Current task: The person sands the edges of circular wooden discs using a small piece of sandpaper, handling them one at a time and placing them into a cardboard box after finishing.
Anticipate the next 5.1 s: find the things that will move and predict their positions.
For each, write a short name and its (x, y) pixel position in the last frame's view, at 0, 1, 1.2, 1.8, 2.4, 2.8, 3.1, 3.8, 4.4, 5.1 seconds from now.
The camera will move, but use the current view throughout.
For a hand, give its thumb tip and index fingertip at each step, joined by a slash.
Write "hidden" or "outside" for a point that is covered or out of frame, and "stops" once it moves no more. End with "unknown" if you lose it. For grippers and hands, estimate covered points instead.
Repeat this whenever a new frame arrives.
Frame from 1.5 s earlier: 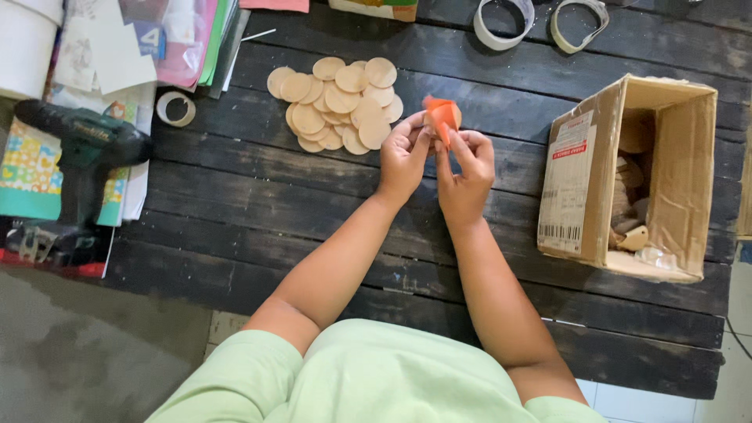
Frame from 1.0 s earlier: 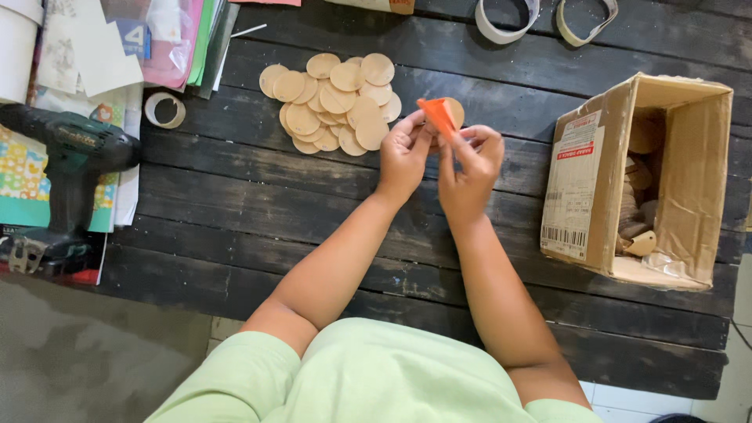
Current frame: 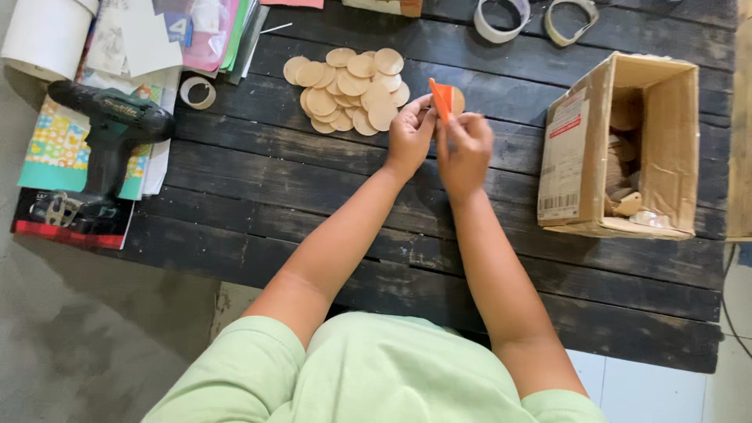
orange plastic scraper: (441, 99) (442, 104) (452, 100) (468, 94) (475, 91) (455, 96) (443, 103) (452, 101) (469, 98) (448, 105)
right hand: (451, 119)/(449, 122) (447, 124)/(443, 122) (447, 126)/(450, 120) (461, 120)/(462, 113) (468, 115)/(472, 107) (451, 122)/(454, 116) (448, 122)/(450, 113) (455, 124)/(451, 119) (459, 125)/(460, 117) (448, 129)/(447, 124)

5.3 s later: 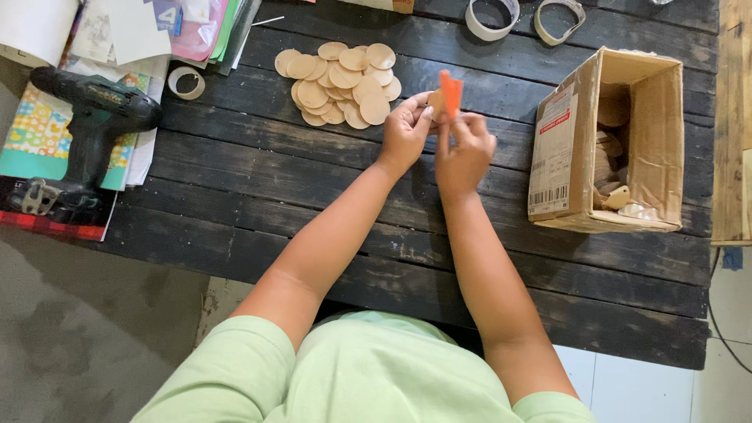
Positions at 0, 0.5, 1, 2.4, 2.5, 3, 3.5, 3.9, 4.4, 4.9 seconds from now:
orange plastic scraper: (451, 94) (446, 95) (436, 100) (438, 99) (457, 94) stops
right hand: (441, 120)/(441, 117) (439, 124)/(440, 116) (435, 124)/(436, 116) (440, 123)/(440, 115) (452, 122)/(451, 114) stops

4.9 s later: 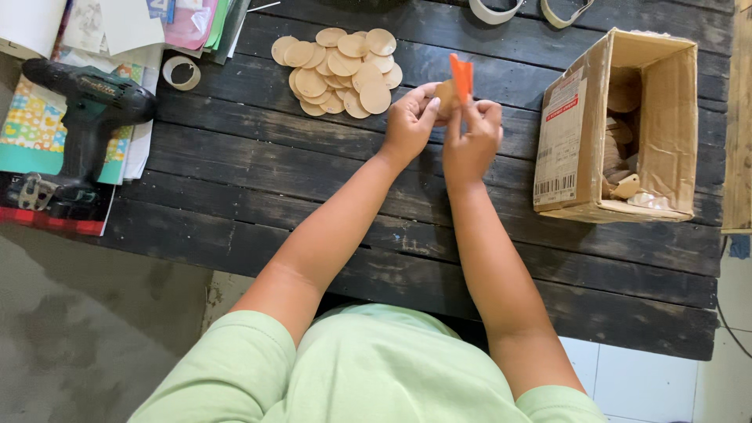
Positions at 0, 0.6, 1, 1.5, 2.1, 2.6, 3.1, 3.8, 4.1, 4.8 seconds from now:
orange plastic scraper: (462, 78) (464, 78) (454, 79) (451, 79) (460, 77) (457, 78) (463, 76) (441, 81) (466, 75) (467, 74)
left hand: (439, 96)/(446, 81) (441, 99)/(450, 85) (434, 92)/(442, 82) (427, 95)/(430, 88) (431, 96)/(437, 88) (435, 98)/(438, 88) (435, 101)/(442, 89) (436, 101)/(444, 94) (433, 99)/(441, 86) (430, 95)/(433, 84)
right hand: (454, 108)/(453, 100) (459, 103)/(460, 99) (444, 109)/(443, 110) (444, 113)/(441, 117) (453, 107)/(453, 98) (452, 110)/(451, 106) (458, 106)/(462, 90) (450, 111)/(446, 109) (452, 107)/(452, 105) (455, 109)/(452, 98)

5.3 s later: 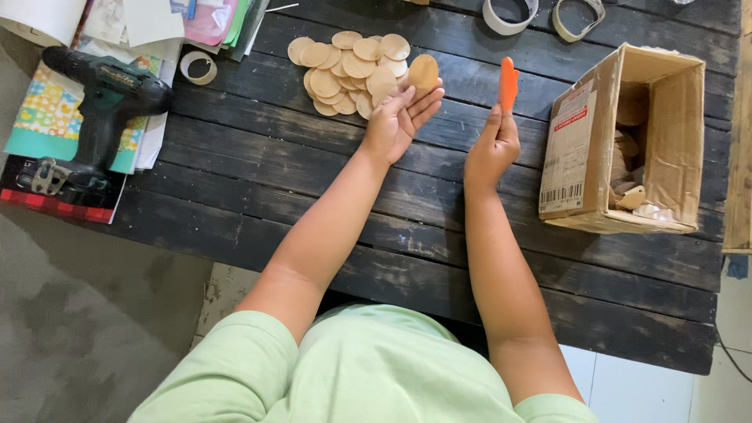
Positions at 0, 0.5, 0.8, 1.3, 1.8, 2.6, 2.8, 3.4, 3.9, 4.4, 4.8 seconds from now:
orange plastic scraper: (508, 86) (506, 86) (503, 85) (500, 82) (500, 83) (501, 82) (503, 83) (523, 62) (519, 67) (517, 66) (508, 66)
round wooden disc: (423, 73) (420, 75) (418, 89) (409, 89) (386, 115) (382, 102) stops
left hand: (412, 88)/(429, 75) (392, 77)/(422, 68) (394, 73)/(424, 56) (386, 67)/(425, 55) (357, 57)/(421, 47) (358, 40)/(356, 41) (361, 28)/(363, 32) (646, 77)/(657, 64) (607, 146)/(614, 146) (612, 154)/(605, 140) (620, 153)/(606, 140)
right hand: (499, 111)/(495, 100) (498, 112)/(485, 117) (494, 110)/(481, 125) (492, 107)/(479, 119) (493, 109)/(479, 115) (495, 108)/(482, 113) (497, 107)/(485, 122) (511, 97)/(506, 89) (516, 84)/(514, 83) (513, 81)/(513, 79) (506, 80)/(507, 78)

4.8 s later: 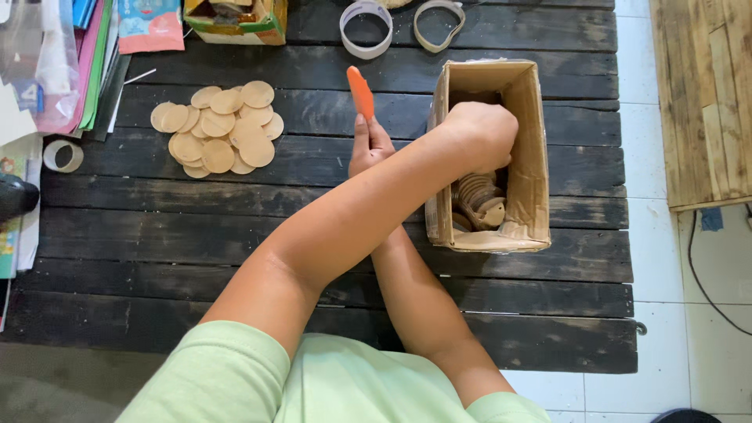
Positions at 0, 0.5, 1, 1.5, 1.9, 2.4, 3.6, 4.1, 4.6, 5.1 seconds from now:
orange plastic scraper: (361, 94) (357, 91) (362, 87) (362, 99) (322, 112) (277, 138) (280, 136) (291, 127) (281, 139) (279, 137)
round wooden disc: hidden (514, 118) (378, 125) (281, 159) (296, 137) (296, 132) (303, 147) (311, 150) (298, 130) (295, 134)
left hand: (504, 157)/(490, 145) (502, 122)/(482, 118) (367, 130)/(376, 121) (277, 142)/(279, 146) (287, 142)/(300, 138) (286, 140)/(294, 127) (302, 150)/(315, 135) (304, 151)/(318, 144) (290, 137)/(303, 121) (288, 138)/(299, 124)
right hand: (360, 110)/(367, 104) (375, 117)/(377, 105) (364, 124)/(362, 119) (364, 121)/(355, 126) (329, 137)/(321, 132) (289, 154)/(283, 149) (293, 155)/(289, 150) (306, 152)/(297, 149) (292, 158)/(292, 160) (298, 155)/(295, 155)

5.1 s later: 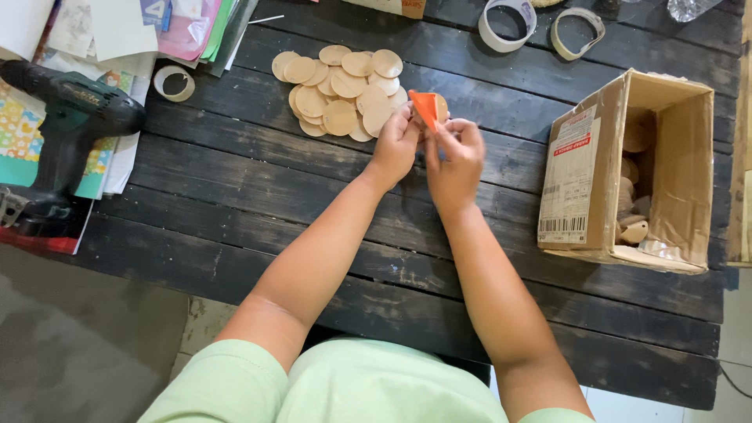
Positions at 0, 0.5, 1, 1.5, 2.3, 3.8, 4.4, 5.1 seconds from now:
orange plastic scraper: (424, 109) (446, 102) (446, 100) (455, 98) (425, 113) (451, 96) (434, 101) (430, 101)
left hand: (423, 113)/(438, 101) (421, 116)/(433, 101) (426, 119)/(440, 102) (426, 121)/(435, 103) (423, 114)/(436, 98) (431, 121)/(437, 102) (428, 122)/(439, 112) (430, 131)/(442, 129)
right hand: (438, 131)/(435, 131) (457, 124)/(453, 127) (448, 124)/(449, 117) (455, 125)/(455, 115) (429, 132)/(427, 129) (451, 125)/(451, 113) (449, 125)/(446, 116) (443, 124)/(441, 121)

